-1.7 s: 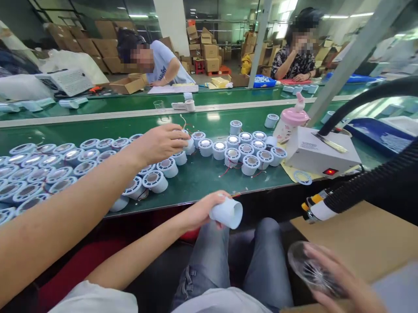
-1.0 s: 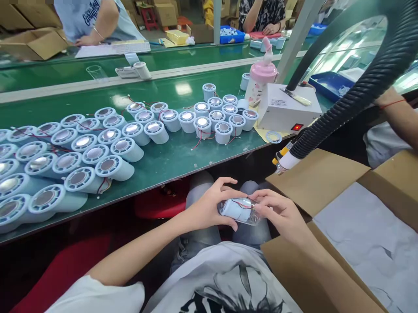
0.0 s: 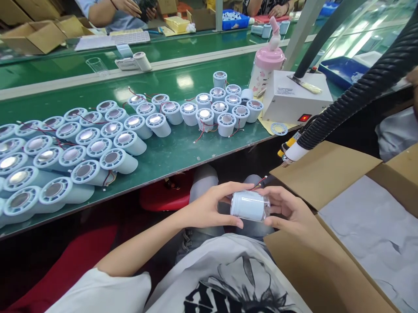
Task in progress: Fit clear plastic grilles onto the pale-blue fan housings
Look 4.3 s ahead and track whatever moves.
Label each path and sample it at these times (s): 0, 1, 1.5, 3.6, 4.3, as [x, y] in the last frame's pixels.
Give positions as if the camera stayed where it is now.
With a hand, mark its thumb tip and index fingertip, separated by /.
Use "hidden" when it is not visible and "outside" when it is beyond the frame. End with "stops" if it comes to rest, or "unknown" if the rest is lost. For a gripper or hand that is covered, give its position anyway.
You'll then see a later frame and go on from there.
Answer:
pale-blue fan housing: [248, 206] [248, 210] [246, 206] [191, 71] [191, 71]
clear plastic grille: [261, 208] [262, 212] [261, 208] [193, 77] [193, 77]
pale-blue fan housing: [158, 124] [158, 124] [158, 124] [135, 119] [228, 195]
left hand: [246, 231]/[257, 186] [241, 236]/[257, 194] [245, 228]/[251, 189] outside/[7, 91] [230, 170]/[232, 183]
right hand: [262, 218]/[257, 196] [265, 190]/[255, 210] [273, 197]/[247, 202] unknown

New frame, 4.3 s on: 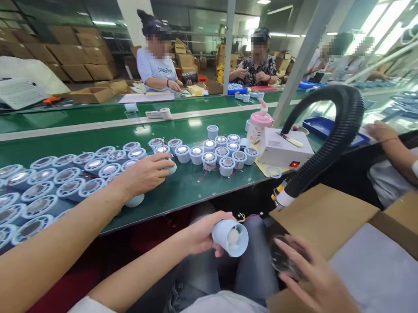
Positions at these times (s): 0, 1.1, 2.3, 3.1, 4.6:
pale-blue fan housing: [230, 237] [250, 248] [256, 262] [257, 266] hidden
clear plastic grille: [286, 259] [262, 251] [269, 266] [271, 270] hidden
left hand: [231, 211]/[234, 225] [252, 272]/[255, 230] [250, 295]/[264, 240] [248, 300]/[265, 247] unknown
right hand: [279, 265]/[268, 242] [270, 254]/[264, 247] [271, 264]/[265, 247] [266, 241]/[260, 277] [372, 266]/[358, 255]

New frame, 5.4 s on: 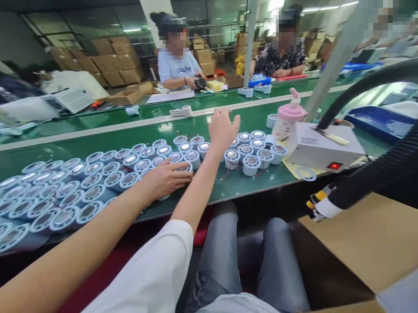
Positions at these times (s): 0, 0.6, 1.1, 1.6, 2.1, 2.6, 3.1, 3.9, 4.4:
pale-blue fan housing: hidden [184, 169] [206, 180] [252, 262] [262, 244] [269, 250] [270, 261] [272, 268] [274, 271]
clear plastic grille: hidden hidden [343, 273] [278, 244] [277, 254] [284, 256] [288, 269] [290, 275] [292, 278]
left hand: [236, 119]/[230, 116] [197, 174]/[190, 167] [215, 181]/[201, 172] [267, 240]/[267, 250] [275, 276]/[273, 235] [273, 275]/[276, 232] [271, 296]/[280, 240] [265, 305]/[281, 249] [266, 306]/[284, 253]

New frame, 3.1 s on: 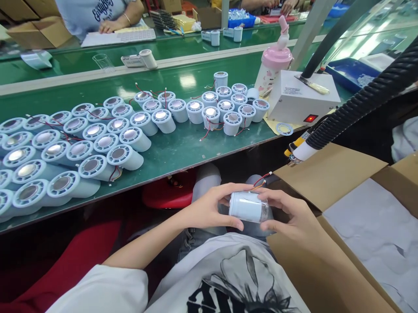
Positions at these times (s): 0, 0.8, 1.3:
left hand: [246, 233]/[255, 188] [242, 240]/[256, 195] [242, 240]/[259, 197]
right hand: [259, 224]/[257, 200] [263, 204]/[256, 198] [265, 191]/[258, 213]

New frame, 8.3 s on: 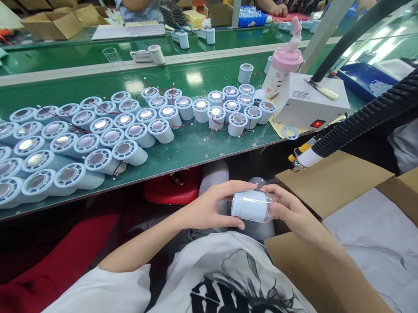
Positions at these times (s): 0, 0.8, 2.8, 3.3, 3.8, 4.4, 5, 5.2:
pale-blue fan housing: [250, 206] [251, 209] hidden [248, 69] stops
clear plastic grille: [265, 209] [267, 211] hidden [248, 72] stops
pale-blue fan housing: [161, 130] [161, 130] hidden [132, 132] [186, 168] [229, 199] [239, 196] [241, 196]
clear plastic grille: hidden hidden hidden hidden [256, 203] [251, 194] [252, 200] [254, 200]
right hand: [267, 202]/[260, 195] [261, 189]/[261, 227] unknown

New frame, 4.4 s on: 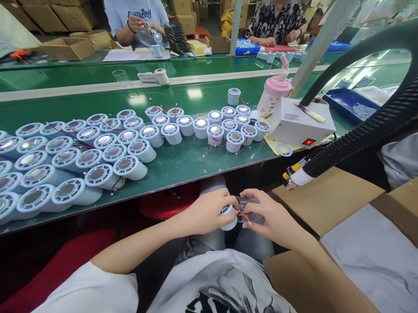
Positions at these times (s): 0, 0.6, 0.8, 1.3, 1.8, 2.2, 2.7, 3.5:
pale-blue fan housing: [228, 217] [238, 214] [240, 215] [242, 216] [242, 216] [239, 217] [237, 213] [240, 223]
clear plastic grille: [250, 211] [251, 218] [252, 218] [254, 220] [253, 218] [250, 217] [252, 217] [253, 226]
left hand: [237, 213]/[239, 214] [242, 237]/[248, 200] [244, 237]/[250, 200] [245, 239]/[254, 204] [246, 241]/[248, 202] [244, 237]/[250, 207] [239, 227]/[239, 200] [240, 241]/[245, 205]
right hand: [247, 222]/[244, 221] [257, 205]/[263, 220] [259, 207]/[266, 222] [261, 216]/[269, 229] [252, 213]/[258, 223] [251, 213]/[256, 227] [246, 231]/[241, 211] [250, 245]/[250, 220]

